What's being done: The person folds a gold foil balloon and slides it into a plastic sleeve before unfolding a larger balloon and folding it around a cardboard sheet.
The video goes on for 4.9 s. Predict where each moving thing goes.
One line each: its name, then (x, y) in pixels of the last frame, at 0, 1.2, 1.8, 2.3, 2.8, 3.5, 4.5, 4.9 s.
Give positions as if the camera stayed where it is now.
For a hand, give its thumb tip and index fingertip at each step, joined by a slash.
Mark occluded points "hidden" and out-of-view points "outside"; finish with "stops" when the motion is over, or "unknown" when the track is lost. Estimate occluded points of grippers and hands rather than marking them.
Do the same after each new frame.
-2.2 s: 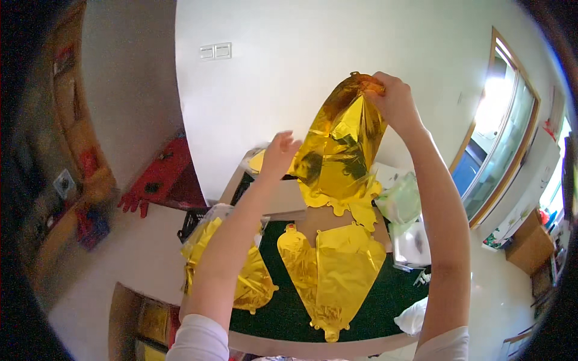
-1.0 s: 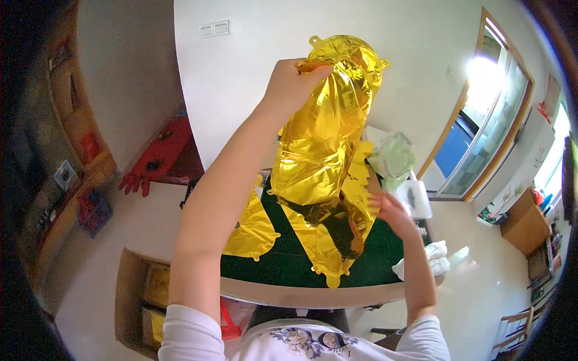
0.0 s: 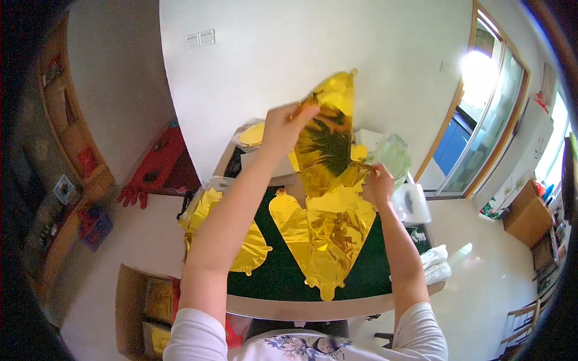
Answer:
large gold foil balloon: (330, 158) (323, 234) (333, 233) (329, 234) (330, 235) (325, 235) stops
left hand: (313, 116)/(312, 115) (291, 223)/(289, 225) (311, 218)/(300, 216) (306, 214)/(300, 208) (325, 207)/(320, 198) (308, 199)/(303, 194) (323, 197)/(317, 191) (322, 195)/(318, 190)
right hand: (371, 172)/(372, 169) (352, 233)/(353, 225) (353, 235)/(354, 228) (353, 234)/(354, 226) (350, 236)/(351, 229) stops

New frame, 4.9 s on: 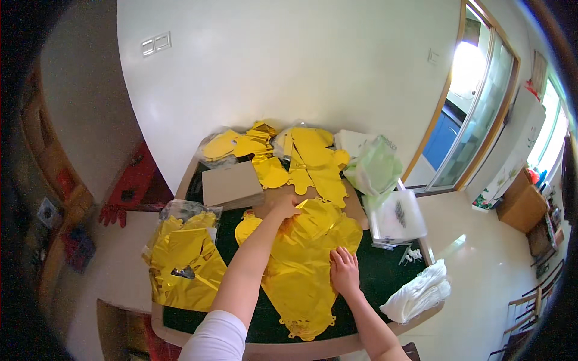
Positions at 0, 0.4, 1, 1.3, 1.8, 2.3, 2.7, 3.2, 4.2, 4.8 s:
left hand: (299, 211)/(295, 205) (302, 208)/(299, 203) (297, 219)/(291, 211) (300, 209)/(294, 202) (322, 210)/(326, 205) (334, 213)/(339, 212) (326, 205)/(329, 204) (326, 208)/(337, 204) (322, 207)/(330, 194) (264, 262)/(263, 253)

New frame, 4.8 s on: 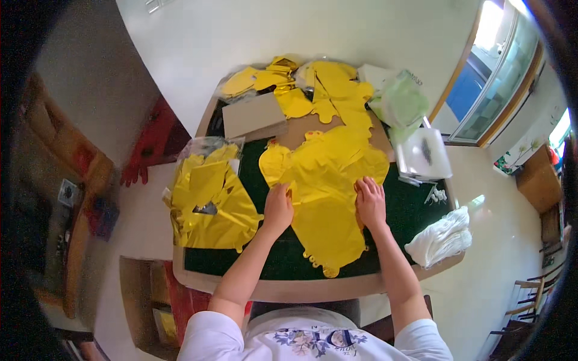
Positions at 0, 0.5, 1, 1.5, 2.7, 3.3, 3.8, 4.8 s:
left hand: (287, 194)/(286, 184) (298, 175)/(297, 161) (302, 169)/(300, 154) (314, 219)/(315, 205) (301, 174)/(296, 166) (301, 171)/(297, 162) (303, 174)/(299, 168) (329, 257)/(333, 246)
right hand: (360, 192)/(360, 182) (360, 190)/(360, 180) (359, 191)/(359, 182) (361, 190)/(361, 179) (360, 193)/(361, 180) (365, 189)/(366, 183) (355, 188)/(355, 186) (362, 215)/(360, 205)

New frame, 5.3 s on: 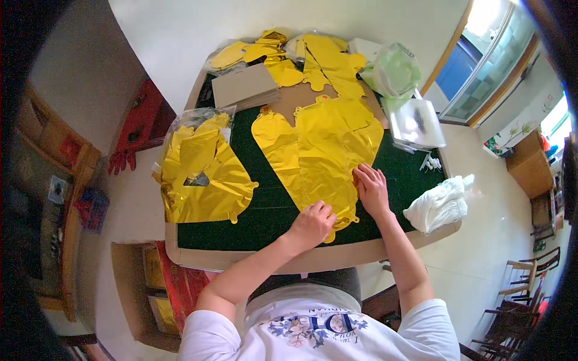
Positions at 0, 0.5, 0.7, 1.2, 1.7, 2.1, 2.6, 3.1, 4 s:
left hand: (328, 228)/(328, 220) (330, 221)/(330, 215) (337, 228)/(337, 220) (333, 227)/(333, 220) (314, 213)/(312, 208) (296, 191)/(296, 185) (294, 165)/(292, 159) (300, 150)/(297, 143) (330, 196)/(329, 178)
right hand: (359, 180)/(357, 170) (359, 181)/(357, 171) (360, 181)/(356, 170) (359, 180)/(357, 171) (360, 180)/(357, 171) (362, 190)/(364, 182) (359, 167)/(358, 160) (349, 165)/(349, 159) (370, 146)/(371, 146)

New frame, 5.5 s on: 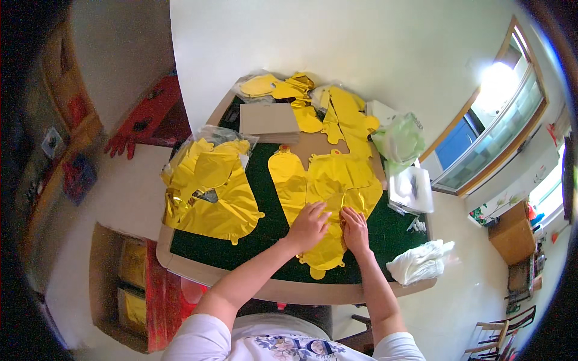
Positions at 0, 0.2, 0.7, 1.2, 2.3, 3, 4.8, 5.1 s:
left hand: (328, 227)/(329, 213) (336, 214)/(339, 205) (333, 214)/(338, 204) (332, 214)/(338, 203) (333, 220)/(338, 209) stops
right hand: (346, 223)/(343, 212) (344, 224)/(341, 212) (349, 216)/(344, 209) (364, 222)/(361, 216) (373, 177)/(378, 177) (373, 164)/(376, 163) (347, 179)/(344, 171) (343, 171)/(342, 163)

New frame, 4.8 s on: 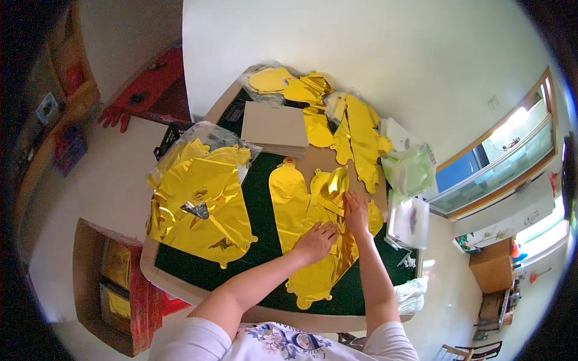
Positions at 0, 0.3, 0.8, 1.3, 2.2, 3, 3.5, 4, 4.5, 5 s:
left hand: (329, 246)/(336, 233) (329, 246)/(336, 234) (329, 245)/(335, 234) (330, 242)/(335, 231) (328, 243)/(332, 229) (325, 242)/(321, 235) (327, 242)/(326, 234) (326, 239)/(324, 234) (330, 238)/(334, 229) (331, 245)/(334, 233)
right hand: (349, 203)/(347, 193) (347, 194)/(347, 185) (375, 228)/(385, 224) (372, 229)/(371, 232) (341, 228)/(342, 219) stops

